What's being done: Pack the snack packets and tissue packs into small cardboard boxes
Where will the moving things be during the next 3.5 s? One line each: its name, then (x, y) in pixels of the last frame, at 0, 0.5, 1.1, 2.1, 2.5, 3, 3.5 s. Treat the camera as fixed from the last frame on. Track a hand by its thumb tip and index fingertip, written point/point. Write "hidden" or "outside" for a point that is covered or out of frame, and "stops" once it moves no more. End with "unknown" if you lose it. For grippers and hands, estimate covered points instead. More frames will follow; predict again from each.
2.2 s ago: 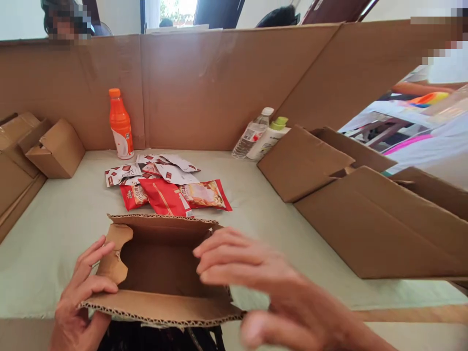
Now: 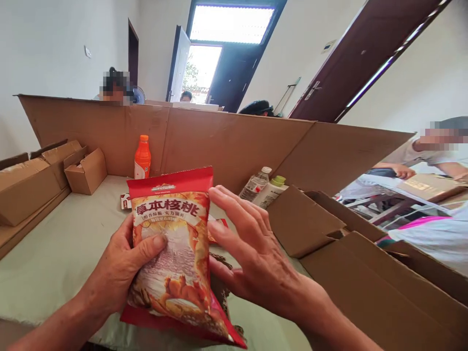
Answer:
small taped cardboard box: (222, 285) (222, 285) (187, 300) (178, 272) (178, 280) (180, 268) (177, 274)
red walnut snack packet: (175, 258) (210, 258) (183, 261) (151, 286) (174, 292) stops
white and brown snack packet: (190, 209) (190, 209) (190, 209) (190, 209) (190, 209) (187, 203) (211, 192)
right hand: (202, 246)/(188, 228) (212, 244)/(202, 238) (202, 263)/(206, 273) (169, 300)/(163, 287) (202, 217)/(196, 210) (196, 207)/(191, 206) (233, 192)/(221, 182)

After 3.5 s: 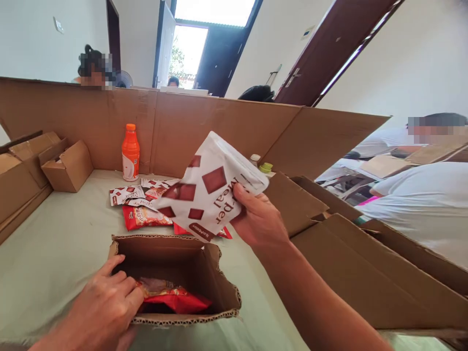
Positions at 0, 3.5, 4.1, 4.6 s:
white and brown snack packet: (212, 187) (150, 292) stops
white and brown snack packet: hidden (189, 237) (156, 266) (151, 266)
left hand: (130, 312)/(136, 310) (143, 319)/(142, 309) (137, 319)/(141, 318) (139, 320)/(141, 323)
right hand: (232, 184)/(217, 173) (219, 243)/(209, 249) (172, 261)/(165, 266) (170, 263)/(161, 267)

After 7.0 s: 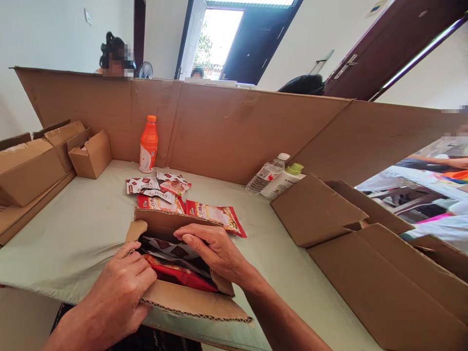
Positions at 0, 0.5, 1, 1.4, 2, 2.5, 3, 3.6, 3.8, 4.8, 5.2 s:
small taped cardboard box: (184, 263) (182, 258) (181, 254) (182, 253) (181, 253) (182, 251) (180, 250) (182, 250) (182, 248) (181, 254) (148, 249)
left hand: (136, 296)/(153, 293) (137, 291)/(155, 289) (135, 288)/(153, 287) (136, 286)/(154, 285) (138, 285)/(158, 284) (141, 278)/(164, 273) (147, 274)/(164, 264) (139, 265)/(157, 255) (142, 262)/(157, 251) (144, 268)/(148, 237) (115, 270)/(117, 239)
right hand: (183, 235)/(172, 239) (195, 225)/(185, 225) (207, 226)/(200, 222) (201, 232)/(193, 228) (199, 233)/(190, 230) (198, 234)/(188, 234) (197, 235)/(187, 233) (206, 224)/(200, 218) (211, 234)/(204, 211) (217, 309)/(207, 248) (188, 274)/(174, 237)

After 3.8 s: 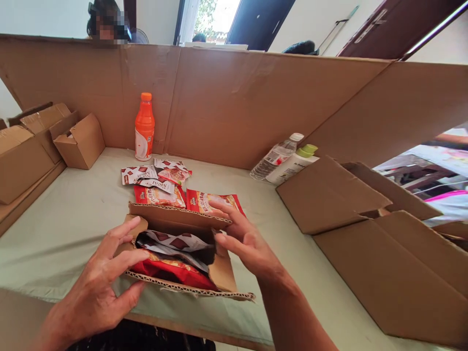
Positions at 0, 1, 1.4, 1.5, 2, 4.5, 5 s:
small taped cardboard box: (181, 252) (180, 256) (142, 251) (119, 246) (55, 202) hidden (58, 174)
small cardboard box with barcode: (399, 275) (399, 275) hidden hidden hidden (461, 277) (321, 274)
left hand: (135, 270)/(151, 258) (140, 271)/(143, 236) (108, 273)/(108, 240) (85, 271)/(84, 241) (40, 223)/(30, 207) (171, 272)/(180, 253) (165, 276)/(172, 247)
right hand: (214, 232)/(205, 204) (220, 311)/(208, 245) (188, 272)/(172, 234) (167, 254)/(150, 225) (92, 186)/(82, 175) outside (338, 281)/(361, 302)

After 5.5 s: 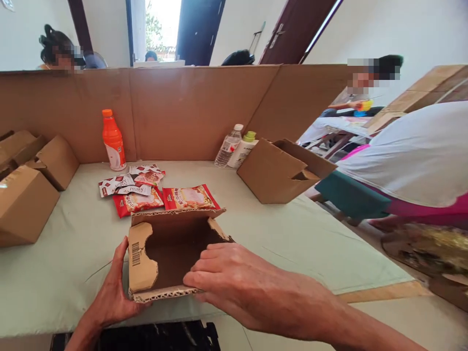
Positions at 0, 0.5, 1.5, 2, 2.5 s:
small cardboard box with barcode: (175, 253) (182, 281) hidden hidden (166, 288)
left hand: (150, 292)/(125, 236) (144, 307)/(126, 246) unknown
right hand: (192, 294)/(199, 305) (203, 229)/(196, 227) (191, 219)/(188, 209) (194, 212)/(188, 199) (195, 208)/(193, 196)

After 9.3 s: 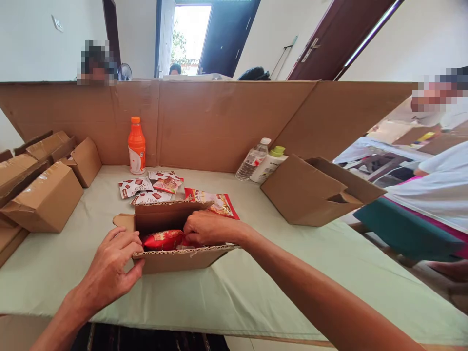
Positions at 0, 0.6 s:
red walnut snack packet: (165, 241) (176, 246)
left hand: (139, 253)/(145, 256) (149, 263)/(167, 256)
right hand: (193, 237)/(197, 247) (205, 179)/(197, 186)

